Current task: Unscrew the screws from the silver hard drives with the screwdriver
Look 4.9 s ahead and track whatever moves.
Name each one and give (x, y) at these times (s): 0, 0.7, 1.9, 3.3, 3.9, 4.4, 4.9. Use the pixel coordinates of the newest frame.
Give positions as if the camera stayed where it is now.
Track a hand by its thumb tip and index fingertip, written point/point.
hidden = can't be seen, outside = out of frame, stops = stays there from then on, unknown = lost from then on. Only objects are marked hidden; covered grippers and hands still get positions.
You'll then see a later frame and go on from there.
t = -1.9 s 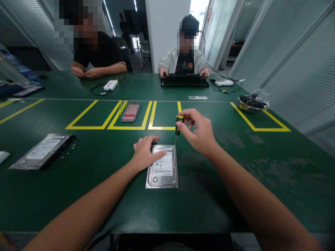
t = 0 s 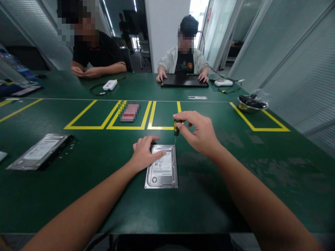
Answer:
left hand: (164, 151)/(158, 140) (164, 151)/(158, 140) (166, 149)/(165, 140) (174, 149)/(175, 139) stops

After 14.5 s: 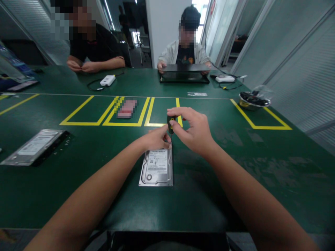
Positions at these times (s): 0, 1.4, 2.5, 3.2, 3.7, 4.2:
left hand: (170, 146)/(171, 138) (170, 147)/(171, 138) (170, 147)/(171, 138) (170, 146)/(171, 138) (170, 146)/(166, 135) (154, 162)/(151, 136)
right hand: (174, 122)/(168, 116) (172, 121)/(167, 118) (172, 121)/(168, 117) (171, 122)/(169, 117) (170, 125)/(168, 117) (168, 124)/(170, 118)

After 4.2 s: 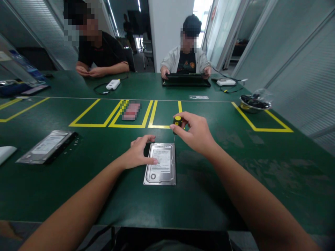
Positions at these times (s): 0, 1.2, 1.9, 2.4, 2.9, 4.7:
black and yellow screwdriver: (177, 125) (189, 140) (201, 146) (204, 145) (204, 148) (204, 148)
silver hard drive: (161, 163) (163, 158) stops
left hand: (158, 161)/(155, 137) (161, 182)/(178, 164) (162, 180)/(179, 163) (163, 180)/(178, 163) (160, 163)/(159, 163) (94, 148)/(78, 146)
right hand: (172, 126)/(174, 120) (189, 147)/(185, 146) (203, 157)/(197, 156) (205, 154)/(200, 153) (174, 157)/(174, 149) (163, 181)/(158, 162)

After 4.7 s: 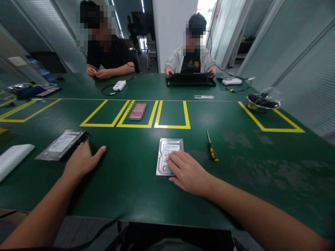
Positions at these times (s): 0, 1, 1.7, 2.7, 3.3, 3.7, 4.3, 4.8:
left hand: (105, 147)/(89, 145) (87, 147)/(85, 150) (88, 145)/(83, 150) (142, 137)/(139, 143) (160, 139)/(158, 139) (162, 144)/(162, 142) (160, 148)/(165, 147) (162, 149)/(163, 149)

